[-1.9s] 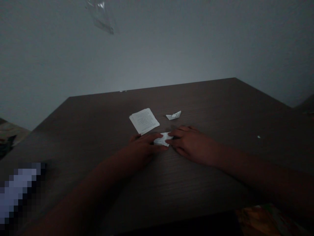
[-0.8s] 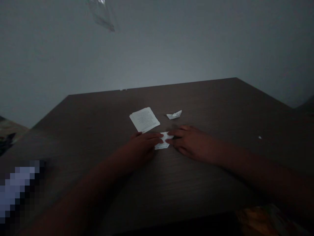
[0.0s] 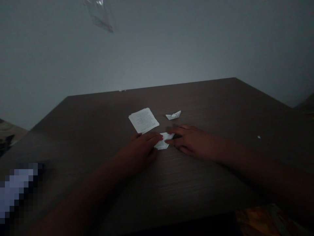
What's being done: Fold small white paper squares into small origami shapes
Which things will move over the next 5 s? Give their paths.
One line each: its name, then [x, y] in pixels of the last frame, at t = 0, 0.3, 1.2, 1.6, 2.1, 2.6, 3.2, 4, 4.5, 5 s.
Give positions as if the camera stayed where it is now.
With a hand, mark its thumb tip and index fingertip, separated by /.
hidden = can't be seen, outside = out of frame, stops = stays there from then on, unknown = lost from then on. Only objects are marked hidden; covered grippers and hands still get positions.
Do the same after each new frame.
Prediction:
left hand: [154, 151]/[165, 141] [154, 151]/[165, 141] [159, 147]/[166, 143] [159, 147]/[167, 143] [162, 147]/[167, 143] [164, 147]/[166, 145] [166, 148]/[166, 145] [161, 148]/[167, 146] stops
right hand: [176, 145]/[164, 144] [175, 146]/[163, 144] [174, 138]/[176, 141] [171, 140]/[174, 138] [168, 148]/[172, 139] [168, 144]/[172, 137] [171, 144]/[173, 137] [170, 144]/[175, 138] [170, 144]/[175, 137] [170, 147]/[175, 140]

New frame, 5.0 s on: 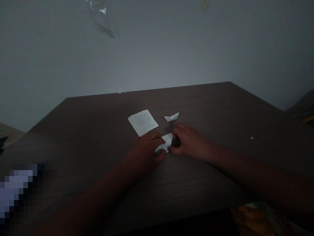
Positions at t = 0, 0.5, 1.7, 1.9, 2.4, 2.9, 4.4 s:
left hand: [160, 151]/[165, 147] [159, 152]/[164, 146] [158, 152]/[164, 147] [159, 154]/[167, 153] [158, 156]/[168, 155] [163, 161]/[169, 154] [165, 165]/[173, 155]
right hand: [168, 149]/[173, 142] [171, 136]/[176, 134] [167, 145]/[170, 140] [167, 144]/[170, 140] [167, 143]/[170, 138] [170, 147]/[170, 138] [173, 137]/[174, 129]

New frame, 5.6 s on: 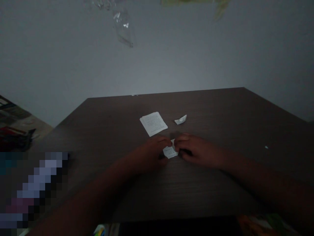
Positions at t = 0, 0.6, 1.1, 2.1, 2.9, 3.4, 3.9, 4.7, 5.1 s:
left hand: [164, 159]/[174, 151] [163, 153]/[171, 152] [166, 152]/[167, 156] [166, 150]/[167, 151] [165, 151]/[167, 151] [165, 151]/[167, 151] [166, 150]/[167, 151] [166, 154]/[167, 152] [166, 154]/[168, 150]
right hand: [181, 153]/[176, 157] [182, 156]/[174, 160] [182, 158]/[172, 163] [182, 159]/[171, 166] stops

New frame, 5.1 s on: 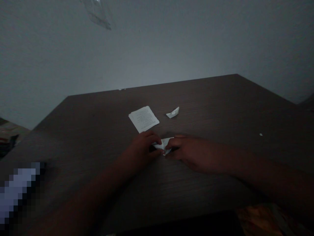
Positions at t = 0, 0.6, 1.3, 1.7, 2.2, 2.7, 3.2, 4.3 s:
left hand: [160, 151]/[162, 147] [159, 151]/[162, 149] [158, 151]/[163, 150] [156, 152]/[163, 153] [158, 150]/[163, 154] [158, 151]/[162, 154] [159, 151]/[161, 151] [151, 143]/[153, 145]
right hand: [174, 159]/[166, 166] [177, 154]/[163, 162] [175, 153]/[165, 160] [174, 151]/[165, 158] [174, 151]/[165, 158] [173, 153]/[163, 157] [173, 156]/[162, 159] [177, 155]/[162, 161]

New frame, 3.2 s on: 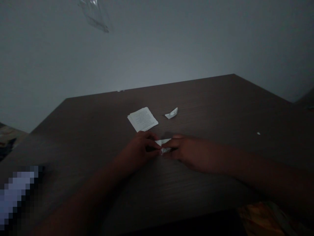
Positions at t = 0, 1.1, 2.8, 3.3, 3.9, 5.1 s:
left hand: [159, 152]/[160, 151] [151, 144]/[153, 146] [158, 157]/[165, 160] [162, 168]/[170, 153] [164, 165]/[169, 153] [162, 170]/[174, 159]

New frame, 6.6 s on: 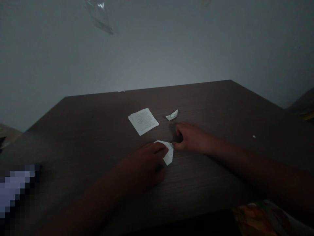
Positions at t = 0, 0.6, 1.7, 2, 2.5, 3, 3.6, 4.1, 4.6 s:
partly folded white paper: [167, 151] [166, 152] [166, 152] [165, 152] [166, 152] [165, 152] [167, 153] [171, 155] [170, 157]
left hand: [162, 170]/[171, 156] [160, 168]/[168, 154] [158, 171]/[170, 156] [157, 173]/[170, 159] [158, 172]/[170, 159] [158, 171]/[169, 159] [158, 174]/[170, 160] [165, 171]/[173, 159] [158, 159]/[166, 157]
right hand: [173, 144]/[177, 138] [172, 150]/[175, 142] [173, 156]/[175, 146] [172, 146]/[175, 138] [173, 145]/[176, 138] [172, 144]/[176, 138] [172, 137]/[176, 134] [171, 149]/[170, 145] [170, 156]/[166, 152]

